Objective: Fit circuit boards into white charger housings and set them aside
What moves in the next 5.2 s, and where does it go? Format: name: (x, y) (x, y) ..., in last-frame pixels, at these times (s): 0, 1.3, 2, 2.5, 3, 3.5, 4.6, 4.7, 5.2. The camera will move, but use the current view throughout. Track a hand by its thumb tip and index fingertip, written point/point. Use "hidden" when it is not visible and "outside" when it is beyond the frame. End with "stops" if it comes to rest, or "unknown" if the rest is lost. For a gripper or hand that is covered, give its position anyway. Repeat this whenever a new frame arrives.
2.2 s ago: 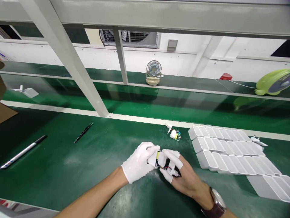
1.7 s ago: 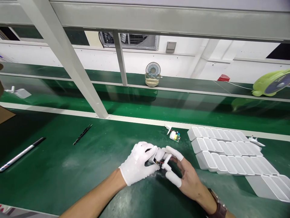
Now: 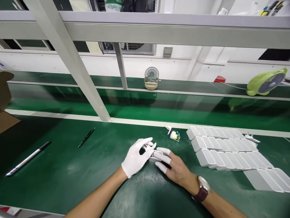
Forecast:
white charger housing: (154, 157) (158, 158) (160, 155) (163, 154) (163, 155) (160, 157) (158, 155) stops
circuit board with plug cap: (150, 148) (153, 150) (151, 144) (155, 143) (153, 148) hidden hidden hidden hidden
left hand: (154, 148)/(154, 140) (155, 149)/(155, 144) (158, 155)/(151, 137) (156, 151)/(151, 137) (155, 155)/(155, 141) (159, 159)/(157, 146) stops
right hand: (160, 163)/(156, 154) (159, 165)/(158, 155) (163, 153)/(162, 148) (166, 147)/(161, 150) (167, 145)/(163, 154) (167, 147)/(163, 155) (166, 146)/(163, 155) stops

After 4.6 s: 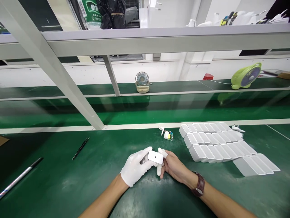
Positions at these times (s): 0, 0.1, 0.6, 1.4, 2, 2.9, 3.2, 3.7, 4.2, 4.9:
white charger housing: (155, 157) (155, 157) (155, 157) (146, 156) (126, 109) (109, 111) stops
circuit board with plug cap: hidden hidden hidden (140, 150) (123, 107) (103, 108) stops
white charger housing: (195, 153) (195, 153) (195, 153) (195, 153) (195, 153) (193, 147) (165, 126) (139, 143) (142, 148) (146, 151)
circuit board with plug cap: (168, 135) (168, 135) (168, 135) (168, 135) (168, 135) (168, 135) (168, 135) (166, 129) (162, 139) (160, 146)
left hand: (152, 160)/(151, 149) (152, 160)/(151, 149) (152, 160)/(151, 149) (156, 162)/(154, 155) (137, 114)/(132, 114) (197, 154)/(197, 156) (169, 131)/(167, 130) (147, 147)/(145, 143) (146, 154)/(147, 145) (148, 160)/(144, 139)
right hand: (159, 148)/(157, 157) (158, 148)/(157, 157) (158, 148)/(156, 155) (158, 162)/(153, 152) (154, 166)/(152, 157) (153, 169)/(151, 165) (158, 157)/(157, 153) (163, 140)/(166, 130) (167, 142)/(164, 136) (163, 152)/(161, 138)

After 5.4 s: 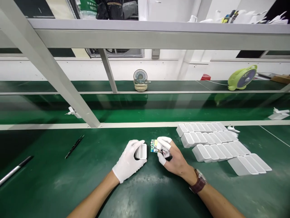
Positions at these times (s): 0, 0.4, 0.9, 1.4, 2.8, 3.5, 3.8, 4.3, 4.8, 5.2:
white charger housing: (142, 151) (141, 153) (140, 155) (140, 156) (140, 158) (133, 164) (133, 164) (138, 157) (135, 160) (133, 162)
circuit board with plug cap: (157, 147) (149, 153) (148, 155) (148, 155) (142, 155) (132, 152) (126, 158) (136, 154) (133, 157) (131, 159)
left hand: (142, 158)/(144, 141) (144, 158)/(146, 143) (145, 159)/(146, 145) (146, 159)/(147, 145) (147, 162)/(146, 144) (133, 149)/(135, 141) (139, 153)/(141, 142) (140, 151)/(145, 146) (139, 153)/(145, 147) (139, 154)/(144, 148)
right hand: (161, 154)/(157, 140) (158, 162)/(155, 147) (158, 162)/(153, 147) (158, 163)/(153, 148) (156, 161)/(150, 151) (154, 160)/(147, 155) (149, 166)/(140, 160) (151, 166)/(147, 154) stops

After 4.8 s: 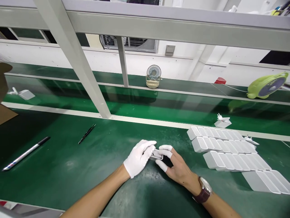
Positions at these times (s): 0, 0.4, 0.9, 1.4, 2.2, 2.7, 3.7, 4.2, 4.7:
white charger housing: (157, 156) (155, 157) (168, 159) (190, 159) (256, 117) outside stops
circuit board with plug cap: (155, 152) (153, 153) (160, 145) (183, 144) (257, 112) outside stops
white charger housing: (255, 181) (255, 181) (255, 181) (255, 181) (255, 181) (255, 181) (255, 181) (254, 173) (178, 130)
left hand: (152, 148)/(156, 143) (151, 149)/(156, 144) (161, 159)/(153, 136) (157, 152)/(147, 131) (153, 111)/(148, 110) (168, 116)/(162, 112) (260, 168)/(279, 169) (274, 206)/(283, 202) (186, 134)/(183, 131)
right hand: (160, 162)/(158, 152) (159, 162)/(158, 151) (167, 148)/(160, 150) (164, 154)/(162, 149) (157, 173)/(154, 165) (154, 170)/(154, 165) unknown

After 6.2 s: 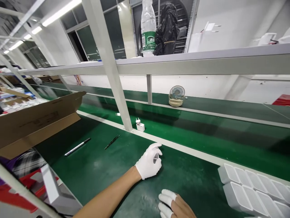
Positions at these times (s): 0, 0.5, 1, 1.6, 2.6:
white charger housing: (156, 157) (161, 160) (159, 160) stops
left hand: (158, 161)/(162, 156) (162, 170)/(166, 154) (140, 158)/(136, 147) (156, 141)/(155, 135) (145, 154)/(138, 141)

